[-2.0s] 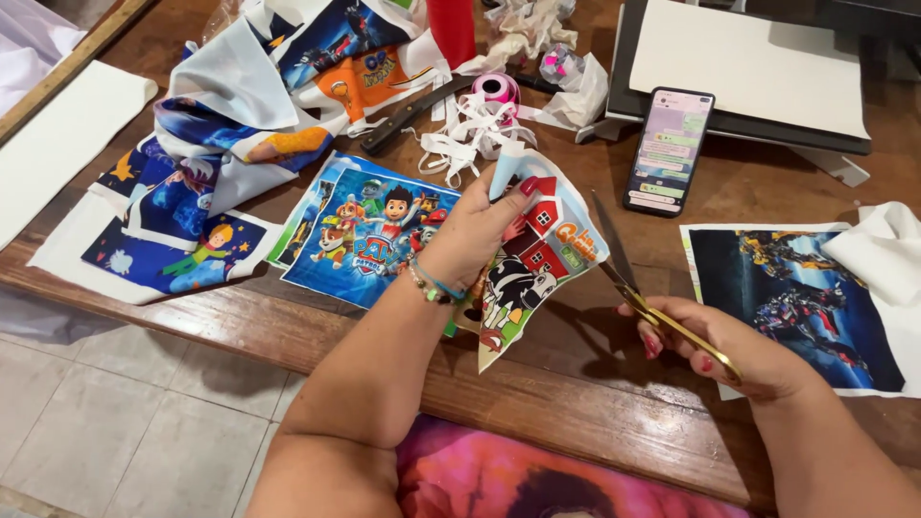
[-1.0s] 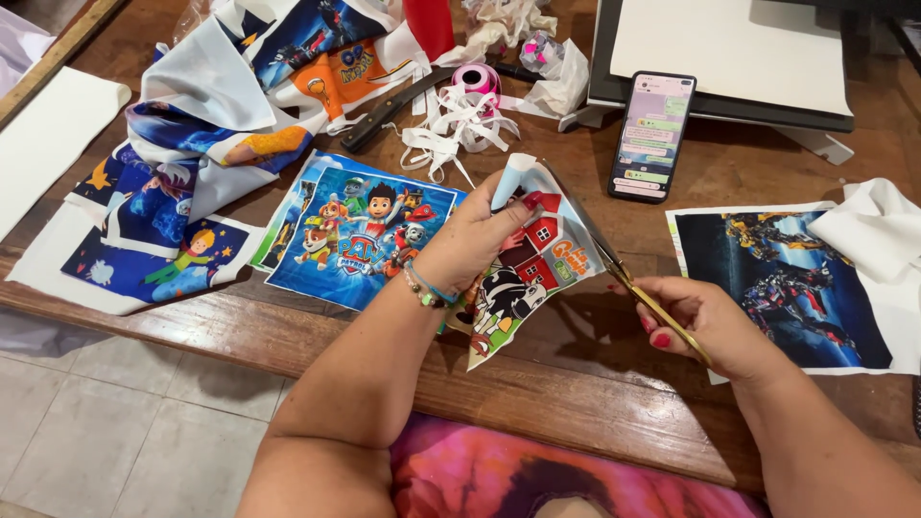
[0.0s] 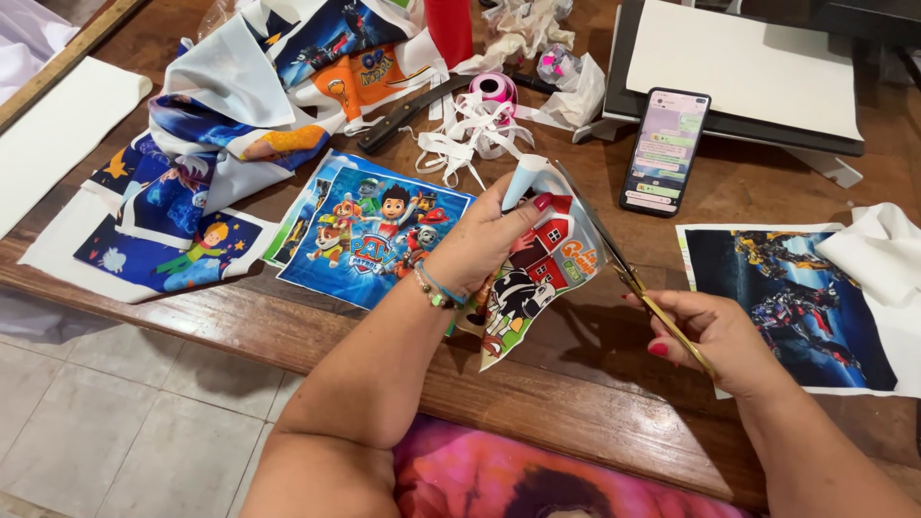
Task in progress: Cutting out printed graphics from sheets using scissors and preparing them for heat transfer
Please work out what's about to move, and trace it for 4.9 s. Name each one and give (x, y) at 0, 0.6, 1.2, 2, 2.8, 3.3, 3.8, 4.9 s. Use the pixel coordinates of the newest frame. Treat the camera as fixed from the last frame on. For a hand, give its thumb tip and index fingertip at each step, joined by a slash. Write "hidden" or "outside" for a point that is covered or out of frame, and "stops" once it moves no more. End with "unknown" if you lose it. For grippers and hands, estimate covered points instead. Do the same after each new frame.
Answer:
farm cartoon printed fabric: (535, 262) (542, 259) (543, 278) (533, 268) (539, 263) (542, 271) (541, 271) (515, 270)
left hand: (544, 207)/(549, 184) (562, 218)/(557, 211) (572, 237)/(570, 233) (557, 208)/(555, 210) (553, 209)/(556, 210) (563, 221)/(564, 220) (562, 219)/(569, 213) (550, 208)/(551, 208)

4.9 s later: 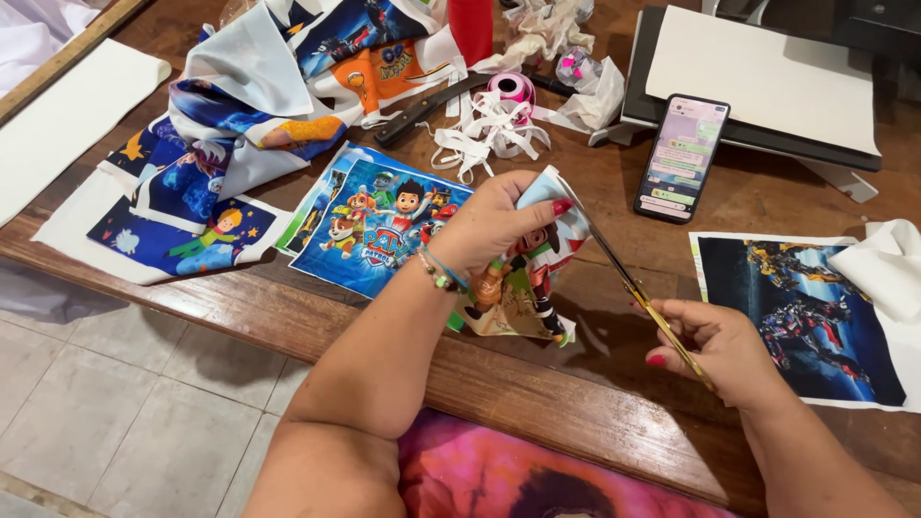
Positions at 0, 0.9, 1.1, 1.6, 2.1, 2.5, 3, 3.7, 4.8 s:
farm cartoon printed fabric: (528, 266) (540, 269) (539, 269) (542, 280) (542, 280) (536, 275) (542, 286) (542, 289) (545, 294)
left hand: (566, 205)/(567, 206) (580, 213)/(580, 214) (579, 212)/(583, 209) (583, 233)/(592, 224) (583, 231)/(596, 222) (568, 210)/(573, 212) (584, 227)/(587, 236) (583, 228)/(581, 234) (584, 217)/(571, 241)

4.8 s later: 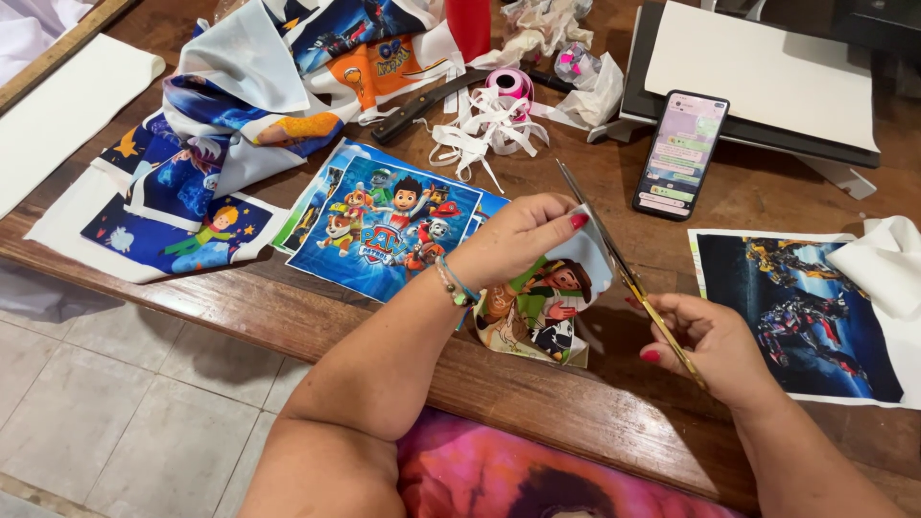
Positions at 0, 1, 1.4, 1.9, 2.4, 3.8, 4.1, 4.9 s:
gold-handled scissors: (635, 289) (635, 284) (667, 260) (659, 278) (651, 274) (630, 262) stops
farm cartoon printed fabric: (544, 294) (547, 297) (560, 354) (553, 351) (553, 351) (448, 366) (413, 335) (406, 233)
thin white fabric strip: hidden hidden (580, 253) (591, 250) (484, 162) hidden hidden hidden
left hand: (583, 216)/(570, 240) (592, 226)/(557, 246) (588, 333)/(598, 338) (581, 249)/(573, 255) (500, 108)/(500, 68) (461, 486)/(425, 369) (330, 333)/(333, 315) (358, 191)/(333, 187)
right hand: (641, 354)/(642, 303) (639, 349)/(643, 301) (658, 315)/(667, 282) (644, 332)/(672, 289) (659, 333)/(657, 293) (463, 393)/(422, 376) (446, 220)/(442, 220) (485, 205)/(493, 203)

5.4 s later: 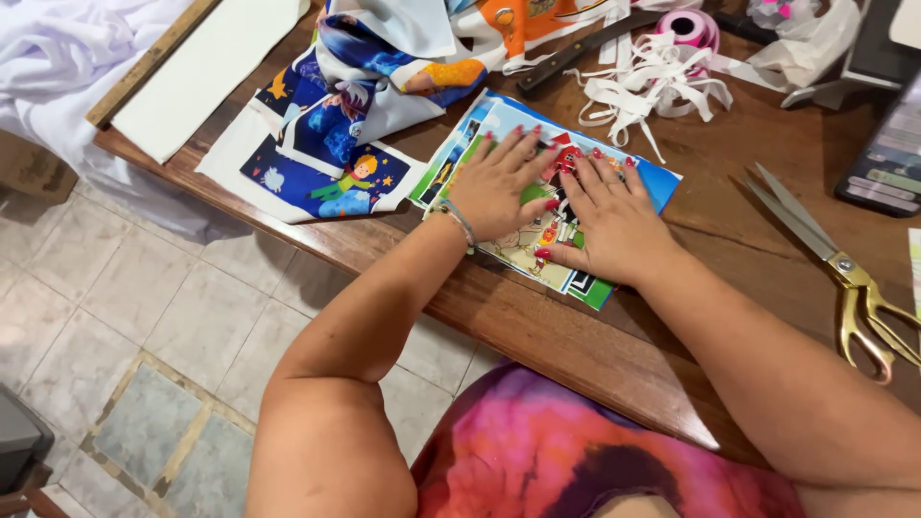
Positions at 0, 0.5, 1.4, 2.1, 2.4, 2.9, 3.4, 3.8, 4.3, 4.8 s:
farm cartoon printed fabric: (530, 199) (533, 195) (535, 195) (535, 195) (535, 195) (535, 195) (535, 195) (529, 192) (535, 193) (569, 201)
left hand: (562, 199)/(557, 153) (530, 230)/(533, 178) (523, 249)/(509, 202) (525, 252)/(507, 200) (524, 253)/(508, 201) (502, 223)/(481, 181) (470, 185)/(443, 177) (461, 178)/(439, 174) (462, 179)/(451, 179) (522, 187)/(528, 175)
right hand: (542, 251)/(565, 174) (531, 252)/(559, 173) (547, 265)/(544, 217) (571, 274)/(565, 236) (594, 277)/(578, 246) (593, 274)/(577, 242) (583, 268)/(567, 238) (578, 265)/(563, 237) (583, 268)/(567, 238) (615, 204)/(619, 226)

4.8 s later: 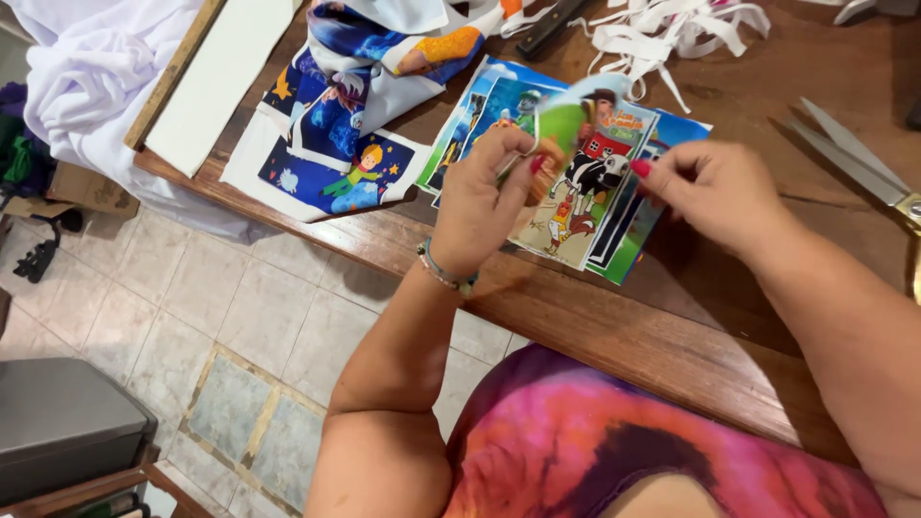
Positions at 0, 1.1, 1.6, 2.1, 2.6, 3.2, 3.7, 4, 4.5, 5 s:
farm cartoon printed fabric: (573, 176) (789, 298) (803, 295) (775, 310) (783, 287) (785, 293) (788, 293) (767, 302) (908, 299) outside
left hand: (526, 163)/(530, 150) (675, 281)/(698, 257) (698, 275)/(716, 269) (684, 285)/(697, 269) (676, 287)/(687, 239) (682, 288)/(705, 231) (688, 282)/(697, 203) (673, 306)/(698, 217) (798, 219)/(818, 205) outside
right hand: (638, 167)/(645, 191) (878, 324)/(901, 294) (895, 316)/(911, 295) (852, 319)/(867, 299) (846, 324)/(897, 263) (854, 336)/(899, 264) (862, 330)/(883, 280) (842, 337)/(845, 306) outside outside

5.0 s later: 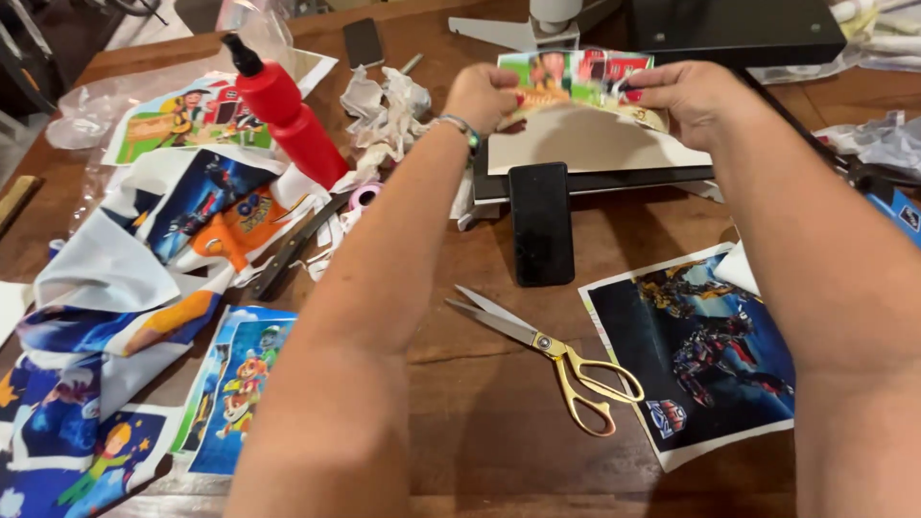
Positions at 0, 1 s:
farm cartoon printed fabric: (576, 86) (576, 121)
black heat press upper plate: (734, 29) (709, 30)
left hand: (521, 102)/(520, 85) (570, 187)/(545, 157)
right hand: (632, 99)/(625, 81) (736, 77)/(739, 47)

